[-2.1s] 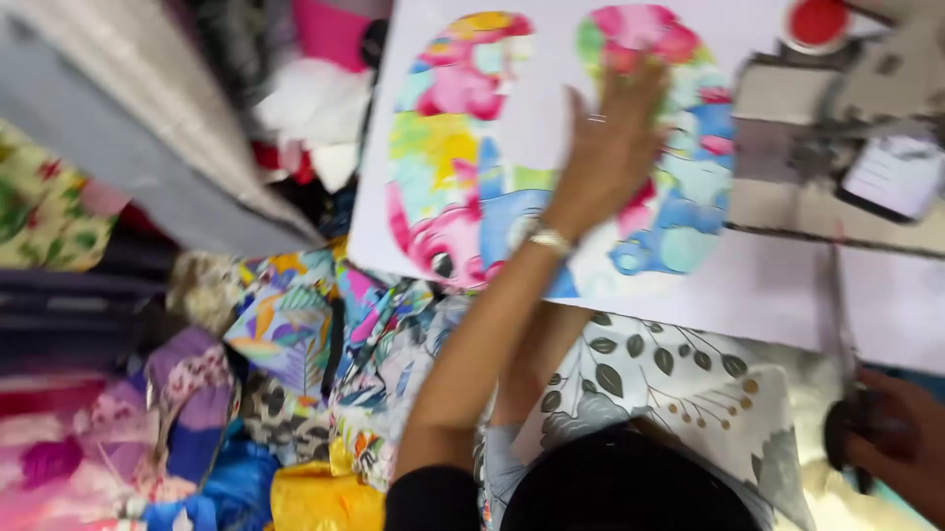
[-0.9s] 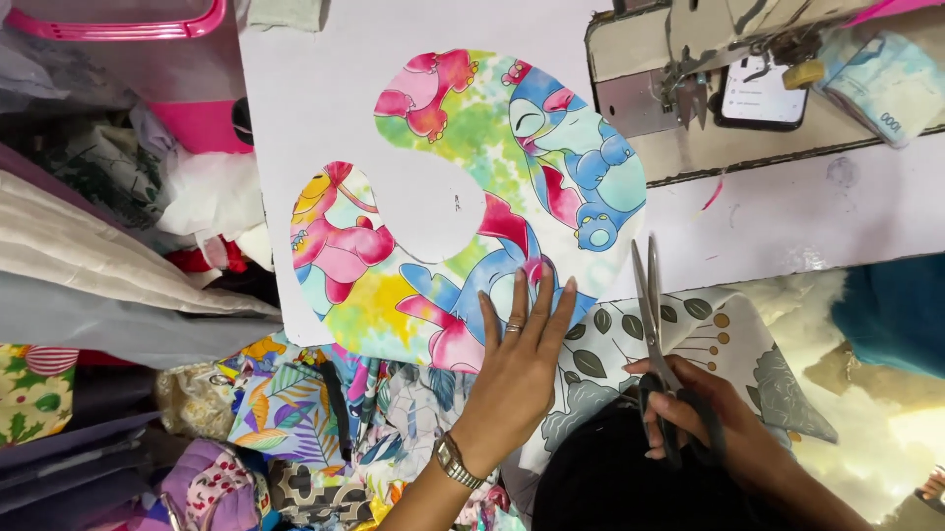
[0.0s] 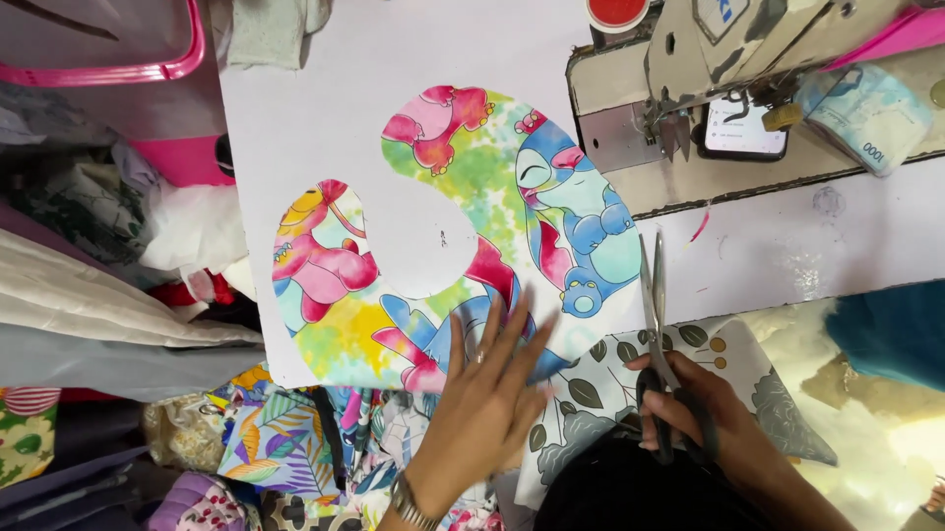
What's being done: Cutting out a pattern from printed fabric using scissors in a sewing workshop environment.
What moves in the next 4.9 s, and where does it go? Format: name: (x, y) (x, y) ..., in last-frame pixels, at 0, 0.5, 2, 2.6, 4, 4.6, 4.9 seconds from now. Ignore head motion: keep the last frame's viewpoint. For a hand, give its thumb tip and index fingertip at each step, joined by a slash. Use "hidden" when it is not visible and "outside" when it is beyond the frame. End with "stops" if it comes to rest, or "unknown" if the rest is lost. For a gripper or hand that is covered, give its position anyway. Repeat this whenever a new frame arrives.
black-handled scissors: (660, 364) (649, 373) (653, 380) (660, 384) (656, 379) (650, 365) (654, 363)
left hand: (553, 384)/(554, 314) (543, 276)/(538, 221) stops
right hand: (646, 395)/(629, 374) (623, 393)/(620, 378) (628, 391)/(630, 393) (633, 400)/(632, 392) (630, 396)/(626, 389) (620, 378)/(623, 381) (627, 378)/(634, 387)

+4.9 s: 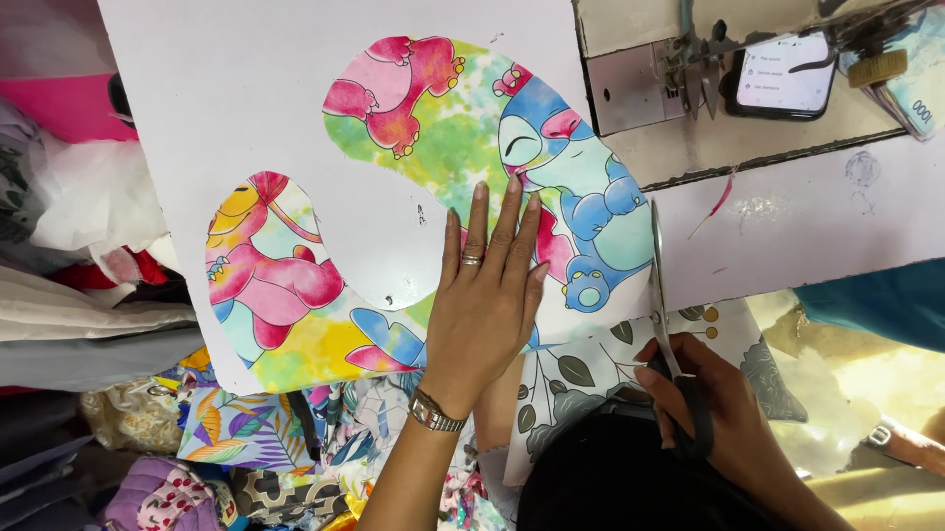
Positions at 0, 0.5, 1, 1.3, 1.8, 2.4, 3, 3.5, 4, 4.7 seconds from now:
right hand: (638, 372)/(644, 379) (637, 376)/(633, 364) (627, 367)/(632, 363) (628, 364)/(635, 370) (634, 365)/(641, 371) (639, 373)/(639, 366) (642, 364)/(644, 364) (639, 370)/(639, 361) (641, 366)/(644, 363) (638, 364)/(638, 353)

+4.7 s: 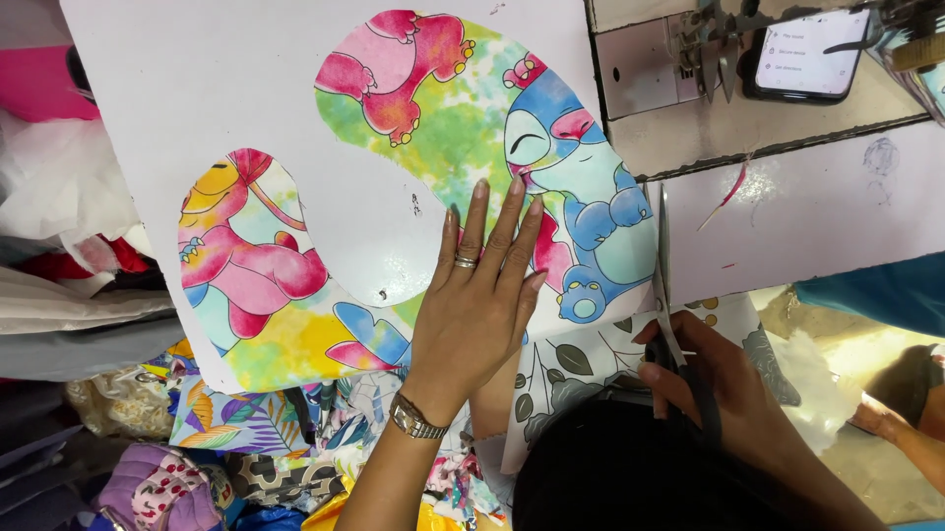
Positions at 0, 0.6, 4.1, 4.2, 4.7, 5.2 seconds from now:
U-shaped cartoon print fabric piece: (461, 296) (461, 298) (422, 375) (427, 361) (431, 316) (434, 306)
black-handled scissors: (670, 339) (670, 332) (677, 187) (700, 248) (660, 382) (650, 364)
left hand: (546, 274)/(541, 204) (547, 275)/(541, 204) (626, 380)/(582, 264) (664, 428)/(615, 303) (572, 339)/(612, 298) (584, 351)/(616, 299)
right hand: (640, 361)/(640, 349) (642, 355)/(647, 356) (649, 234)/(647, 215) (674, 301)/(668, 277) (652, 436)/(633, 416) (625, 390)/(614, 379)

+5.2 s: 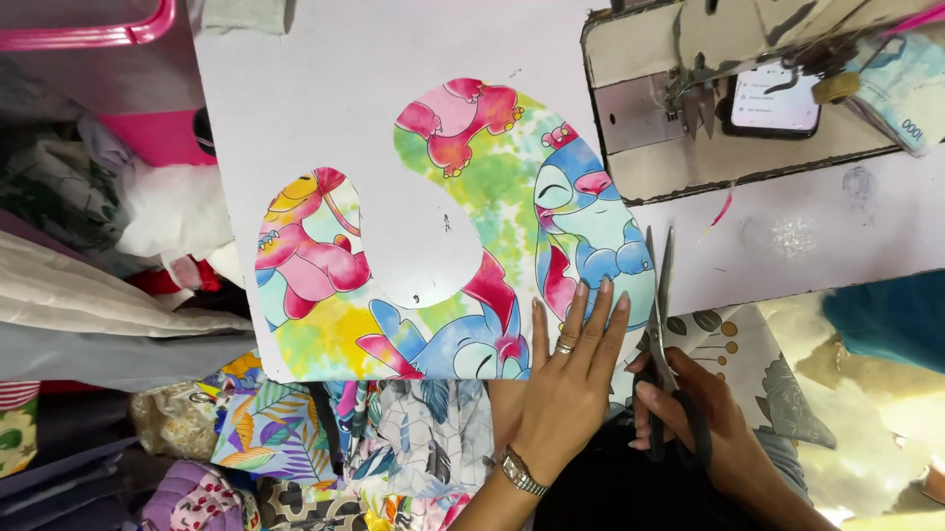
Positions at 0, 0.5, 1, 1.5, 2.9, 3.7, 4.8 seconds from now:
U-shaped cartoon print fabric piece: (472, 307) (472, 307) (471, 306) (471, 304) (456, 292) (462, 308) (459, 320)
black-handled scissors: (660, 364) (660, 357) (661, 352) (662, 354) (707, 341) (687, 387) (654, 343)
left hand: (600, 349)/(625, 301) (601, 345)/(622, 300) (599, 346)/(621, 302) (594, 344)/(621, 303) (593, 272)/(585, 201) (573, 361)/(609, 308) (576, 372)/(606, 333)
right hand: (638, 386)/(630, 380) (640, 379)/(633, 377) (636, 374)/(630, 365) (639, 377)/(637, 371) (694, 383)/(685, 372) (698, 431)/(658, 416) (639, 376)/(635, 369)

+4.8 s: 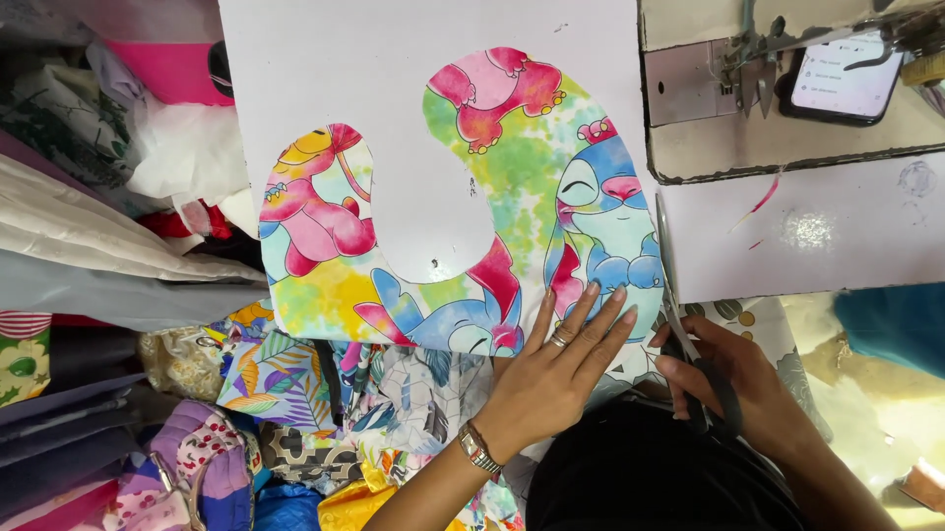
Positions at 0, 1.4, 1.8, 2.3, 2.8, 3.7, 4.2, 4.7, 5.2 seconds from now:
U-shaped cartoon print fabric piece: (478, 288) (481, 282) (479, 284) (479, 285) (477, 285) (477, 293) (480, 310) stops
left hand: (595, 350)/(632, 314) (594, 349)/(634, 312) (583, 352)/(631, 314) (589, 353)/(631, 317) (594, 354)/(631, 317) (588, 369)/(628, 335) (584, 399)/(624, 368) (587, 406)/(624, 373) (591, 408)/(625, 371)

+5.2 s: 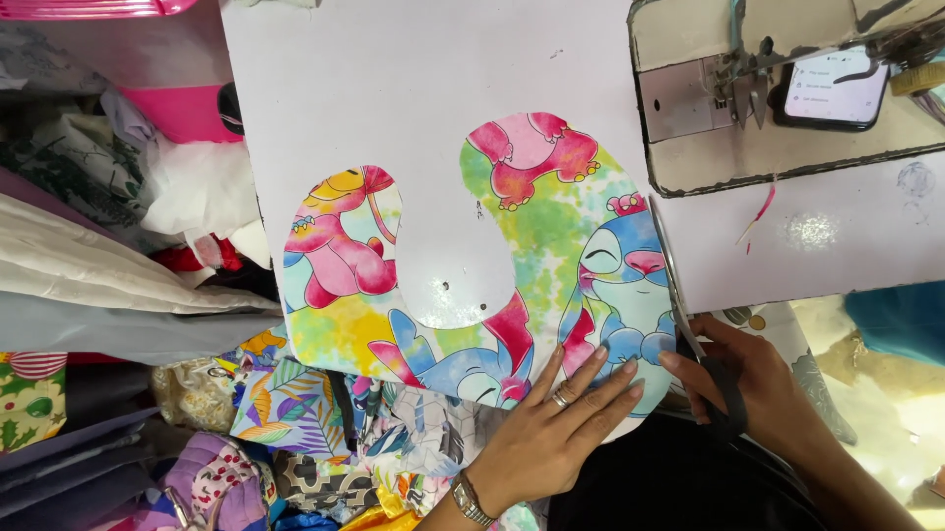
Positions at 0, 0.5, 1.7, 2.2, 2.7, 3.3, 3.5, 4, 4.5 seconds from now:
U-shaped cartoon print fabric piece: (490, 336) (507, 333) (497, 214) (479, 194) (486, 181) (485, 161) stops
black-handled scissors: (685, 327) (688, 325) (936, 233) hidden hidden (711, 193) stops
left hand: (608, 426)/(640, 387) (614, 418)/(648, 385) (584, 141)/(559, 72) (537, 143)/(517, 104) (497, 189)/(462, 154) outside outside outside outside
right hand: (663, 357)/(669, 356) (665, 351)/(677, 352) (914, 256)/(888, 251) unknown

